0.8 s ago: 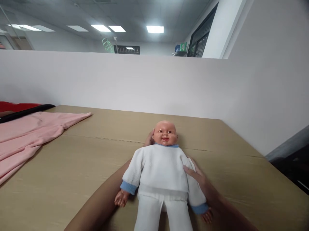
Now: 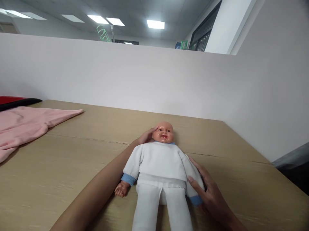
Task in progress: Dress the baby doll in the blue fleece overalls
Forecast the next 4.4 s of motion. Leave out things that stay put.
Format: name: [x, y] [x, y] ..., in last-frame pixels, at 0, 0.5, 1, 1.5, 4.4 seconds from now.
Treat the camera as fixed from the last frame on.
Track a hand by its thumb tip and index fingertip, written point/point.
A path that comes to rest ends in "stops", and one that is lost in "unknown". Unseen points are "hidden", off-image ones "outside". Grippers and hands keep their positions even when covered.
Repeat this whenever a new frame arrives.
baby doll in white top: [162, 178] [162, 178] [162, 175] [162, 174] [162, 168]
right hand: [190, 176]/[190, 159] [189, 173]/[195, 157] [189, 174]/[189, 160] [189, 174]/[188, 161] outside

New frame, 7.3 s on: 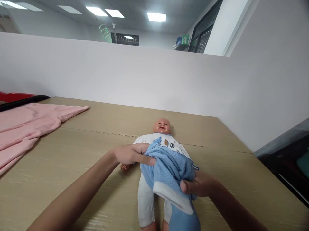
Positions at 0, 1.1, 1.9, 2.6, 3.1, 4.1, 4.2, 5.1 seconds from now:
blue fleece overalls: [170, 176] [161, 224] outside [161, 230] [164, 212] [169, 212] [170, 208] [172, 211]
left hand: [158, 165]/[155, 168] [149, 214]/[148, 209] outside/[140, 213] [138, 215]/[142, 208] [144, 213]/[149, 184] [175, 211]/[177, 193] [172, 218]/[175, 202] [168, 212]/[172, 209]
right hand: [178, 192]/[157, 173] [164, 219]/[164, 217] outside/[155, 230] [162, 225]/[155, 213] [169, 203]/[163, 178] [187, 225]/[176, 208] [188, 205]/[177, 197] outside

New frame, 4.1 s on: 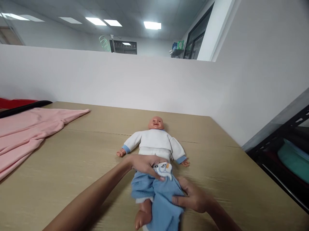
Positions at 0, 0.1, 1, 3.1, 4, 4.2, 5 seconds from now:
blue fleece overalls: [159, 191] [161, 189] [161, 189] [161, 198] [154, 184] [156, 177] [154, 174]
left hand: [163, 188]/[166, 177] [160, 193]/[164, 184] [157, 189]/[162, 190] [157, 205]/[169, 179] [142, 179]/[140, 173] [142, 167]/[140, 164] [147, 151]/[149, 143]
right hand: [173, 200]/[166, 191] [176, 186]/[168, 183] [187, 219]/[170, 206] [173, 208]/[182, 190] [174, 172]/[171, 169] unknown

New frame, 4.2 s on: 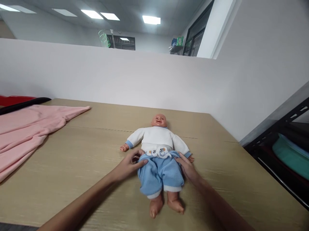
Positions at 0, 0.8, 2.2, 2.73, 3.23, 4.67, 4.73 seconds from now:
blue fleece overalls: [161, 170] [159, 167] [160, 163] [160, 164] [160, 164] [157, 162] [157, 162]
left hand: [147, 161]/[145, 158] [152, 146]/[153, 139] [142, 141]/[143, 144] [144, 138]/[146, 140] [143, 142]/[145, 141] [137, 137]/[138, 136] [137, 137]/[138, 136]

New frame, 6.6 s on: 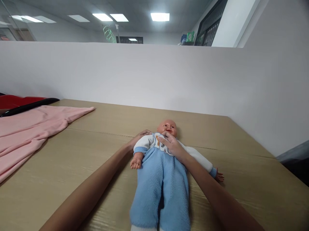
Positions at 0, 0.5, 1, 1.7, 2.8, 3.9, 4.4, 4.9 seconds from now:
blue fleece overalls: [162, 177] [163, 177] [163, 178] [163, 179] [162, 183] [158, 184] stops
right hand: [158, 137]/[162, 139] [165, 139]/[167, 139] [167, 140]/[167, 141] [179, 149]/[179, 144] [191, 161]/[186, 153] unknown

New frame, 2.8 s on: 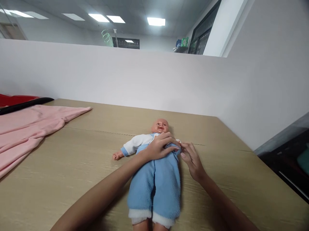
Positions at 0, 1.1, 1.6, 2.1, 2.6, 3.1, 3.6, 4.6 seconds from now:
left hand: [178, 149]/[179, 147] [175, 141]/[173, 140] [170, 139]/[171, 136] [168, 138]/[169, 134] [168, 138]/[168, 135] [172, 139]/[170, 137] [179, 156]/[175, 153] [175, 147]/[178, 137]

